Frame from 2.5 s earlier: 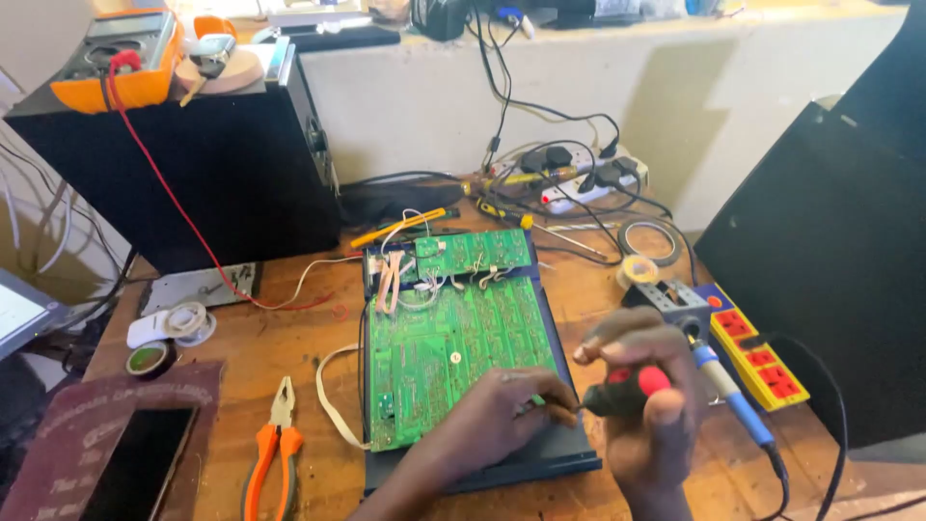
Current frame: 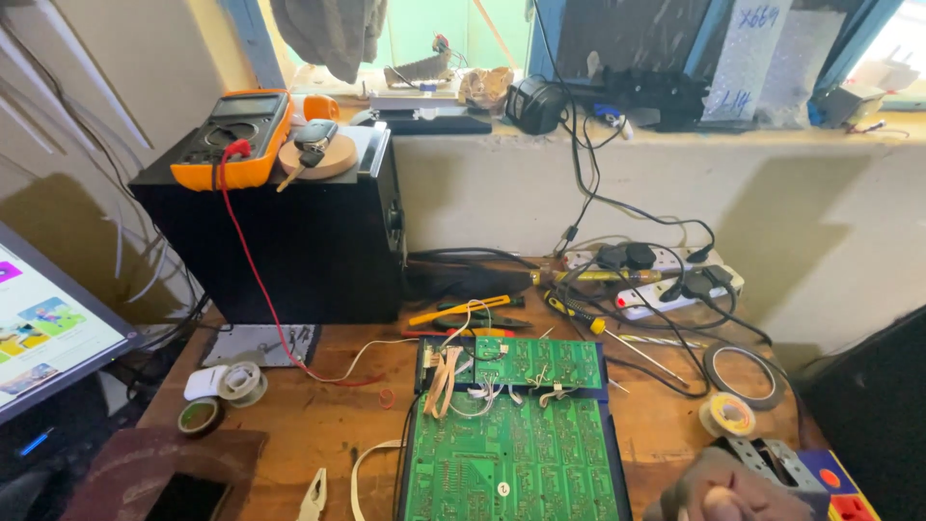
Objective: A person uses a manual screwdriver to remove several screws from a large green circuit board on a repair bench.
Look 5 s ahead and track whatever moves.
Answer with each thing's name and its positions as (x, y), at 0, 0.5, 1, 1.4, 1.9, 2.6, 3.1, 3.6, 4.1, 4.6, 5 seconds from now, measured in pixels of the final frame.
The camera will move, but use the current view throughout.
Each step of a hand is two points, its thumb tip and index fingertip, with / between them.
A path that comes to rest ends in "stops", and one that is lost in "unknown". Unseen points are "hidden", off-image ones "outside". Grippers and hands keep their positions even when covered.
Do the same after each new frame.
large green circuit board in dark chassis: (506, 460) (506, 460) (506, 460) (506, 460) (506, 460) (513, 477) outside outside outside outside outside
black and red screwdriver: hidden hidden outside outside outside (665, 486) outside outside (616, 437) (614, 467) (611, 494)
red and yellow screwdriver: (470, 334) (470, 334) (470, 334) (470, 334) (470, 334) (470, 334) (470, 334) (470, 334) (470, 334) (465, 336) (515, 303)

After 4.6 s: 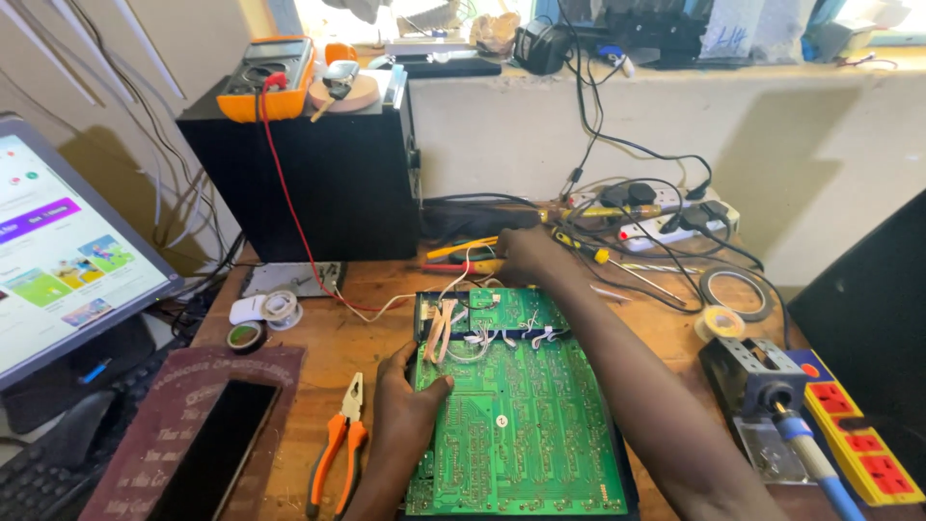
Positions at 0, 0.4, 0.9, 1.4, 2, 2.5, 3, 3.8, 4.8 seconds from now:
large green circuit board in dark chassis: (503, 415) (502, 402) (504, 391) stops
red and yellow screwdriver: (477, 266) (523, 229) (651, 355) (668, 423) (680, 440) (658, 452) (661, 462) (651, 461) (653, 437)
left hand: (450, 375)/(411, 342) (449, 359)/(413, 329) (455, 358)/(418, 325) (551, 433)/(551, 365) (609, 468)/(624, 454) (614, 477)/(617, 462) (615, 466)/(632, 457) (623, 475)/(619, 454) (650, 494)/(635, 438)
right hand: (505, 276)/(501, 257) (532, 222)/(529, 214) (674, 313)/(656, 302) (691, 382)/(662, 388) (683, 409)/(667, 415) (678, 426)/(639, 425) (665, 365)/(641, 416) (654, 402)/(630, 407) (623, 406)/(628, 384)

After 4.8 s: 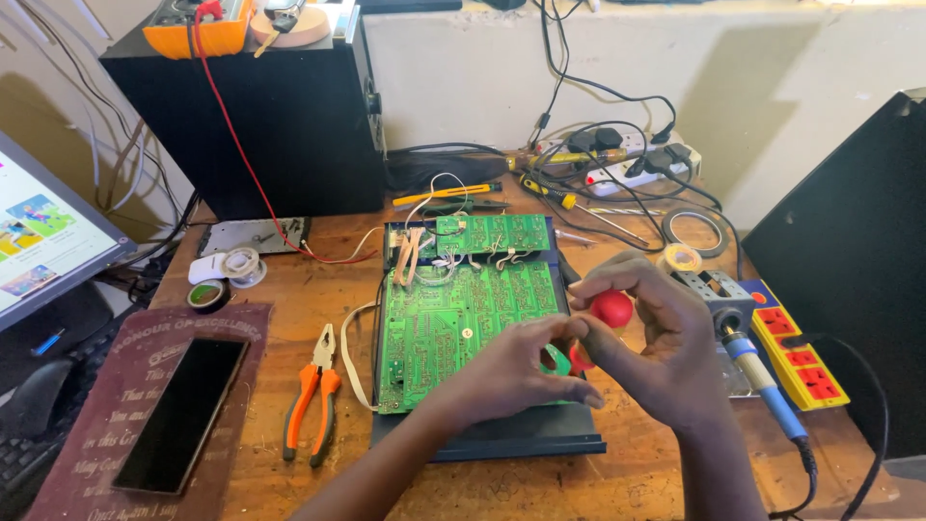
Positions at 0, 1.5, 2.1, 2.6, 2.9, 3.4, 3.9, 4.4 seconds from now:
red and yellow screwdriver: (596, 333) (635, 312) (585, 314) (498, 290) (433, 285) (385, 267) (420, 296) (375, 292)
white and grey phone frame: (255, 237) (255, 237) (255, 237) (255, 237) (230, 240) (258, 246) (284, 266) (289, 264)
left hand: (602, 402)/(591, 358) (560, 375)/(552, 374) (532, 300)/(524, 283) (411, 269)/(418, 254) (297, 273)/(280, 258) (308, 277)/(299, 276) (311, 311)/(300, 312) (279, 292)/(259, 273)
right hand: (574, 318)/(579, 299) (645, 255)/(641, 239) (539, 321)/(533, 304) (462, 300)/(462, 289) (400, 297)/(401, 287) (347, 284)/(346, 271) (344, 286)/(351, 278) (303, 275)/(319, 274)

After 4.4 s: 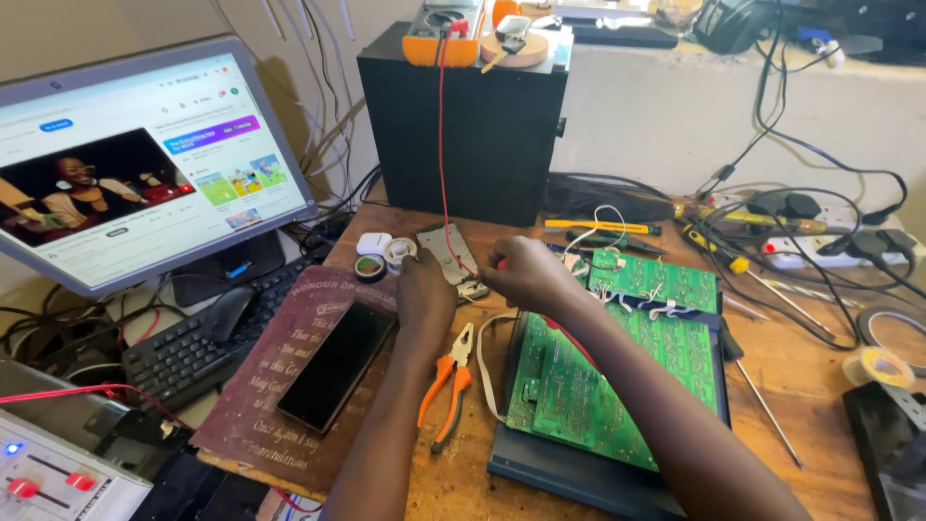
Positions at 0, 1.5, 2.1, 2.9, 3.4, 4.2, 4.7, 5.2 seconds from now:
black and red screwdriver: (734, 353) (734, 353) (734, 353) (734, 353) (734, 353) (791, 372) (759, 344) (759, 344)
red and yellow screwdriver: (538, 310) (589, 317) (763, 397) (893, 515) (859, 487) (861, 466) (833, 452) (898, 403)
white and grey phone frame: (450, 259) (407, 253) (607, 312) (805, 470) (789, 489) (772, 468) stops
left hand: (435, 283)/(423, 261) (430, 265)/(425, 242) (572, 313)/(577, 288) (780, 484)/(771, 448) (777, 506)/(761, 467) (764, 361)/(780, 363) (763, 413)/(763, 396) (683, 383)/(705, 338)
right hand: (479, 277)/(488, 278) (534, 262)/(528, 262) (703, 328)/(699, 324) (831, 448)/(824, 460) (817, 467)/(806, 472) (828, 448)/(826, 449) (800, 441)/(795, 429) (902, 346)/(900, 319)

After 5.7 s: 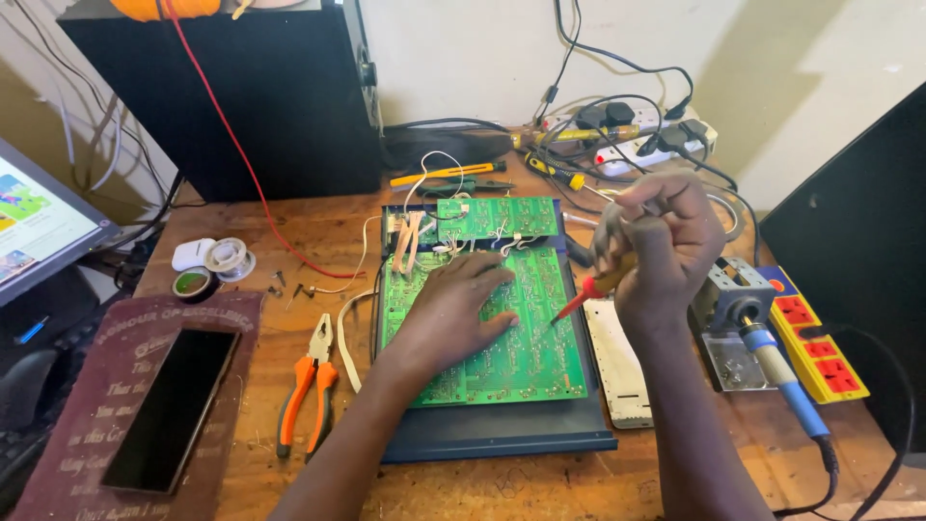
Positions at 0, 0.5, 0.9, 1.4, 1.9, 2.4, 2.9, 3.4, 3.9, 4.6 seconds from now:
left hand: (509, 316)/(512, 280) (509, 317)/(513, 278) (555, 320)/(573, 298) (573, 319)/(569, 326) (579, 326)/(566, 319) (582, 325)/(579, 311) (582, 312)/(583, 304) (588, 319)/(575, 312) (593, 320)/(570, 308) (592, 308)/(588, 301)
right hand: (624, 212)/(621, 200) (630, 207)/(622, 197) (631, 209)/(624, 195) (587, 214)/(563, 201) (605, 193)/(575, 207) (606, 209)/(591, 222) (609, 216)/(592, 231) (634, 213)/(613, 266) (632, 191)/(615, 254) (632, 163)/(604, 240)

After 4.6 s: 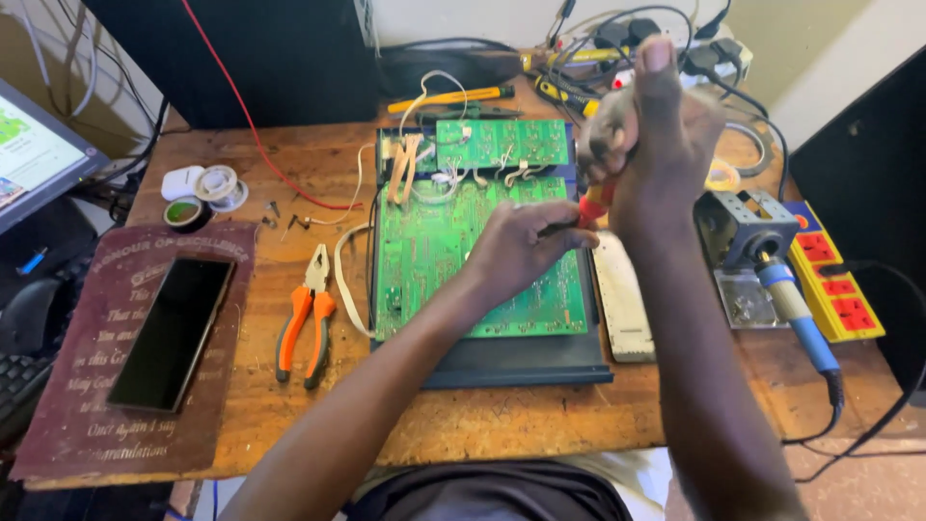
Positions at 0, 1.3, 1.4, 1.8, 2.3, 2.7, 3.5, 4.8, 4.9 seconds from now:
red and yellow screwdriver: (603, 188) (600, 174) (604, 174) (603, 173) (610, 158) (663, 143) (671, 120) (613, 113) (612, 113)
left hand: (598, 237)/(594, 231) (615, 242)/(593, 204) (604, 228)/(607, 203) (617, 240)/(602, 201) (579, 261)/(564, 236) (557, 259)/(553, 258) (542, 191)/(575, 190) (537, 189)/(555, 171) (535, 185)/(560, 171)
right hand: (656, 45)/(615, 151) (584, 143)/(580, 119) (587, 141)/(586, 120) (596, 138)/(591, 102) (594, 149)/(592, 88) (670, 132)/(672, 54) (674, 88)/(709, 35) (621, 86)/(638, 38) (621, 89)/(640, 38)

